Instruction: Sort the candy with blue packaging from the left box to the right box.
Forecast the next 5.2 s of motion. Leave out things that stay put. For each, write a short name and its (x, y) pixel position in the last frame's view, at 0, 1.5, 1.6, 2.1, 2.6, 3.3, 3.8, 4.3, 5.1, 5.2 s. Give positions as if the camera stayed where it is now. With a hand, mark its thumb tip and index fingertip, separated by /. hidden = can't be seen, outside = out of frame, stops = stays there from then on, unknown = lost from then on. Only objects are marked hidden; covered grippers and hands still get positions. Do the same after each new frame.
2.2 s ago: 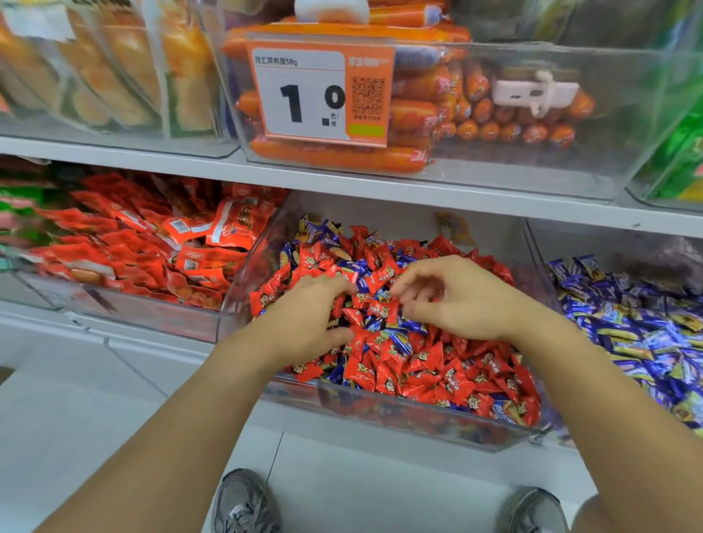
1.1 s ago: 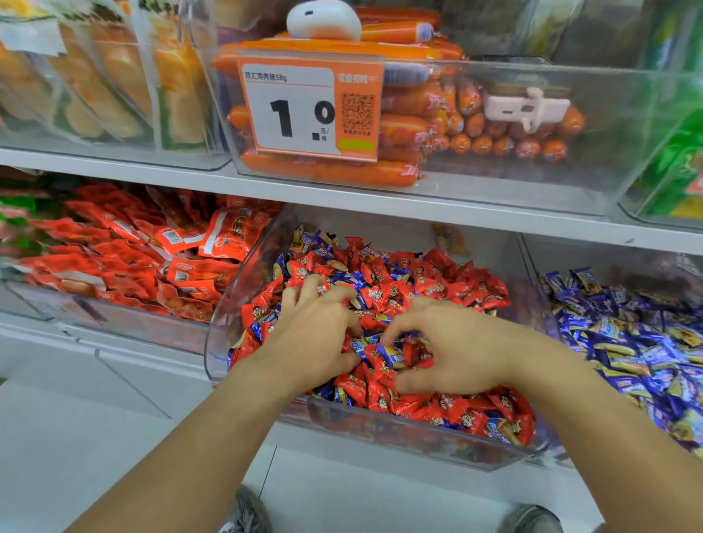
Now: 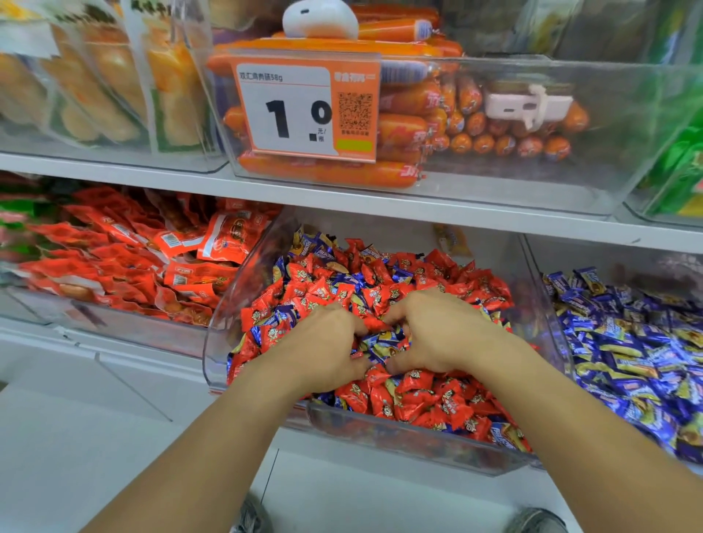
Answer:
bunch of blue-wrapped candies: hidden (344, 320) (339, 314) (355, 291) (464, 304) hidden hidden hidden hidden hidden
bunch of blue-wrapped candies: hidden hidden (404, 323) (425, 292) (538, 314) hidden hidden hidden hidden hidden
left hand: (373, 356)/(368, 327) (368, 325)/(356, 328) (361, 312)/(346, 320) (369, 283)/(355, 284) (496, 289)/(500, 309) (571, 317)/(580, 305) (380, 350)/(363, 334) (331, 339)/(334, 296) (399, 392)/(375, 327) (400, 392)/(382, 324)
right hand: (380, 367)/(388, 331) (380, 335)/(385, 303) (385, 322)/(387, 307) (411, 292)/(407, 276) (498, 307)/(506, 295) outside (408, 330)/(400, 310) (371, 356)/(373, 314) (418, 401)/(393, 313) (418, 405)/(379, 312)

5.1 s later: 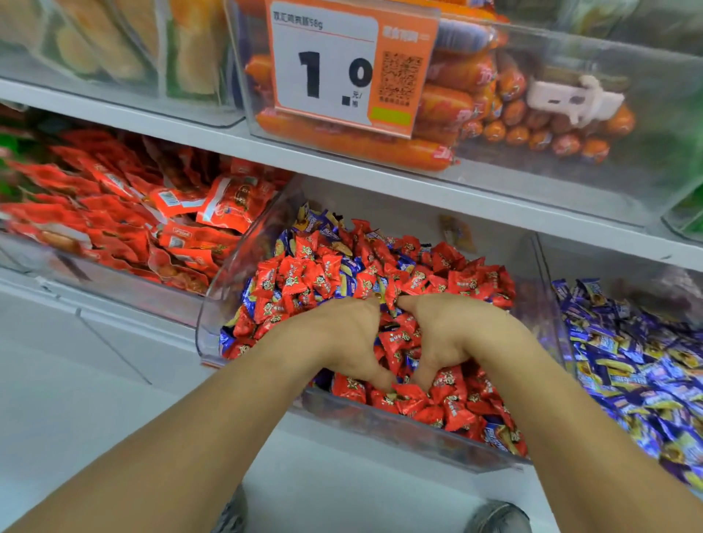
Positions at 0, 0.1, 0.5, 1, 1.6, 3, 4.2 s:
handful of red and blue candies: (397, 339) (400, 340) (389, 325) (329, 290) hidden hidden hidden
bunch of blue-wrapped candies: hidden hidden hidden hidden hidden (363, 299) (340, 286)
left hand: (395, 383)/(376, 315) (396, 383)/(383, 312) (386, 364)/(392, 297) (313, 307)/(329, 260) (317, 306)/(323, 265) (366, 303)/(371, 273) (363, 285)/(350, 266)
right hand: (413, 393)/(394, 302) (413, 397)/(380, 299) (399, 368)/(376, 301) (329, 341)/(324, 268) (389, 286)/(371, 276) (407, 295)/(387, 307) (385, 284)/(382, 270)

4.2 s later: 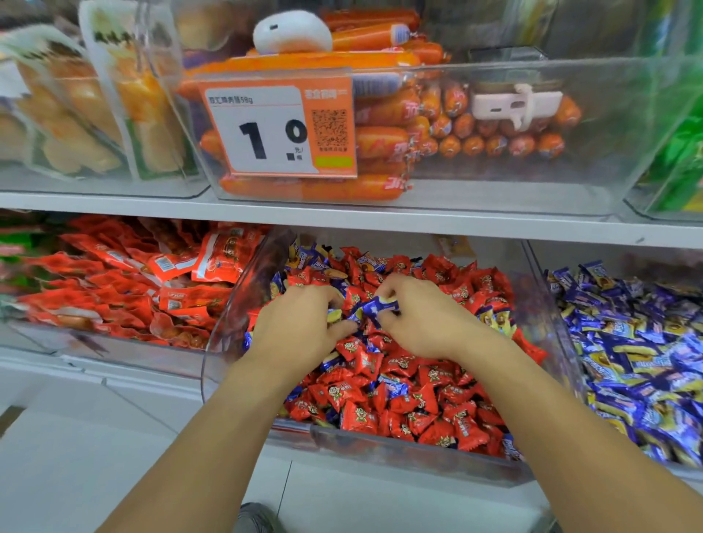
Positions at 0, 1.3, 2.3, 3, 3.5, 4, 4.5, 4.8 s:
bunch of blue-wrapped candies: (335, 316) (291, 293) (312, 285) (570, 283) hidden hidden hidden hidden
bunch of blue-wrapped candies: (379, 307) (349, 301) (389, 290) outside hidden hidden hidden hidden
left hand: (357, 313)/(342, 296) (307, 289)/(302, 302) (332, 279)/(326, 290) (638, 260)/(604, 297) (592, 308)/(605, 289) (402, 401)/(409, 367) (312, 343)/(342, 315) (363, 411)/(378, 400)
right hand: (379, 308)/(374, 294) (329, 314)/(343, 299) (378, 279)/(383, 277) (669, 324)/(677, 313) outside (430, 372)/(419, 342) (393, 385)/(377, 364) (397, 374)/(403, 365)

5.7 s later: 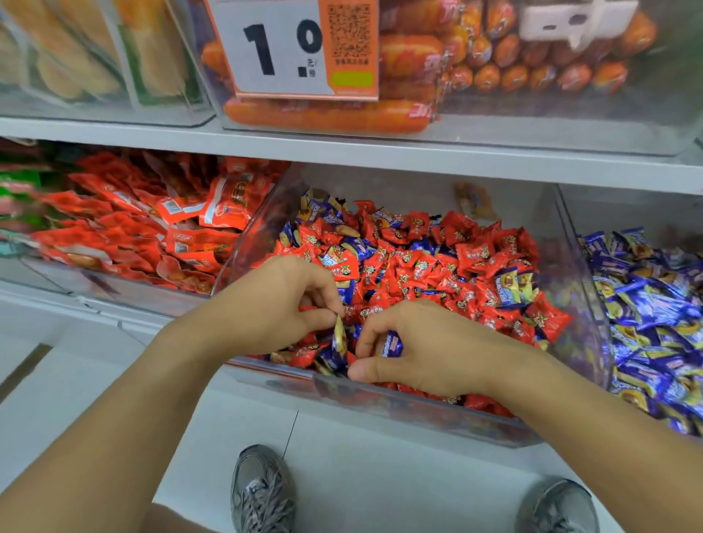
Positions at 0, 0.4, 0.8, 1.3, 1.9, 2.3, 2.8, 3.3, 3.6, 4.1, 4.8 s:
bunch of blue-wrapped candies: (390, 345) (410, 307) (414, 304) (418, 301) (424, 296) (438, 288) (437, 290) (471, 281) (539, 277) outside hidden
bunch of blue-wrapped candies: hidden hidden hidden hidden hidden (327, 290) (355, 290) (385, 290) (404, 290) outside hidden
left hand: (338, 316)/(342, 316) (320, 281)/(319, 288) (315, 251)/(312, 251) (355, 312)/(360, 280) (389, 366)/(382, 306) (367, 297)/(355, 305) (371, 275)/(352, 292) (425, 336)/(432, 302) (428, 267)/(432, 256) outside (470, 349)/(473, 276)
right hand: (345, 370)/(359, 361) (373, 320)/(388, 300) (344, 377)/(324, 339) (363, 322)/(363, 327) (432, 284)/(446, 306) (449, 277)/(470, 307) (450, 275)/(455, 306) (488, 262)/(500, 301) (557, 262)/(570, 303) outside (684, 290)/(645, 256)

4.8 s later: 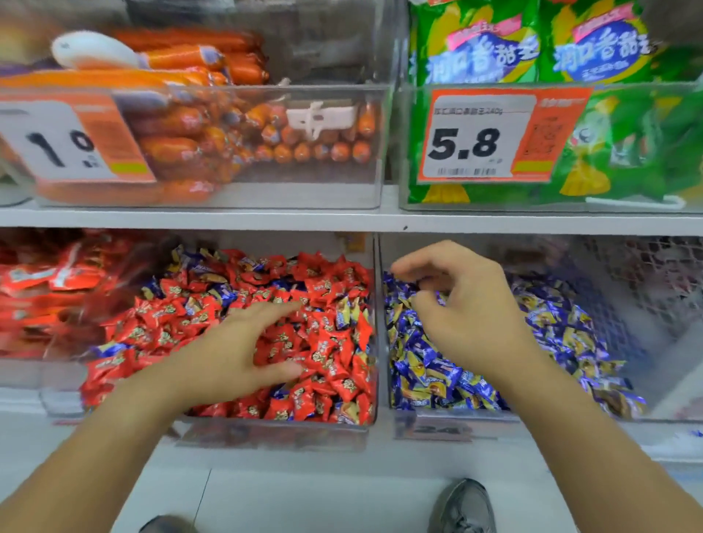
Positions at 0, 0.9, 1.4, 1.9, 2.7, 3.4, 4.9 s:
bunch of blue-wrapped candies: hidden hidden hidden hidden (291, 342) (310, 302) (282, 325)
left hand: (301, 368)/(308, 305) (256, 388)/(249, 360) (282, 385)/(256, 354) (285, 377)/(275, 372) (264, 342)/(250, 353) (331, 418)/(328, 347) (239, 332)/(232, 273)
right hand: (427, 298)/(391, 276) (272, 412)/(245, 382) (275, 325)/(261, 308) (293, 356)/(278, 316) (277, 360)/(270, 334) (314, 308)/(320, 297) (282, 328)/(262, 303)

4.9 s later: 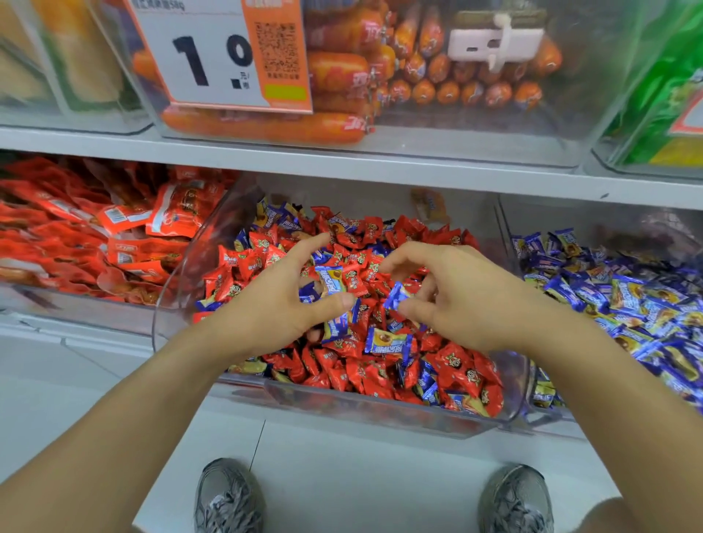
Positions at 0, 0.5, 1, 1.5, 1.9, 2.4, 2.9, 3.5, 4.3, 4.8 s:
bunch of blue-wrapped candies: (398, 298) (409, 291) (421, 284) (434, 276) (617, 281) hidden hidden hidden hidden hidden
bunch of blue-wrapped candies: (328, 291) (322, 293) (297, 286) (369, 294) (527, 271) hidden hidden hidden hidden hidden
handful of red-wrapped candies: hidden hidden hidden hidden hidden hidden hidden (367, 261) (404, 297) hidden
left hand: (354, 301)/(339, 234) (336, 257)/(303, 295) (316, 250)/(292, 280) (382, 261)/(392, 269) (578, 238)/(545, 278) (527, 260)/(533, 259) (366, 342)/(343, 327) (354, 302)/(336, 271) (353, 339)/(342, 262) (372, 328)/(361, 319)
right hand: (397, 301)/(377, 271) (381, 343)/(385, 335) (356, 310)/(365, 290) (414, 272)/(420, 278) (558, 281)/(556, 259) (685, 257)/(686, 247) (402, 317)/(399, 266) (328, 241)/(351, 247) (386, 340)/(366, 259) (382, 309)/(366, 291)

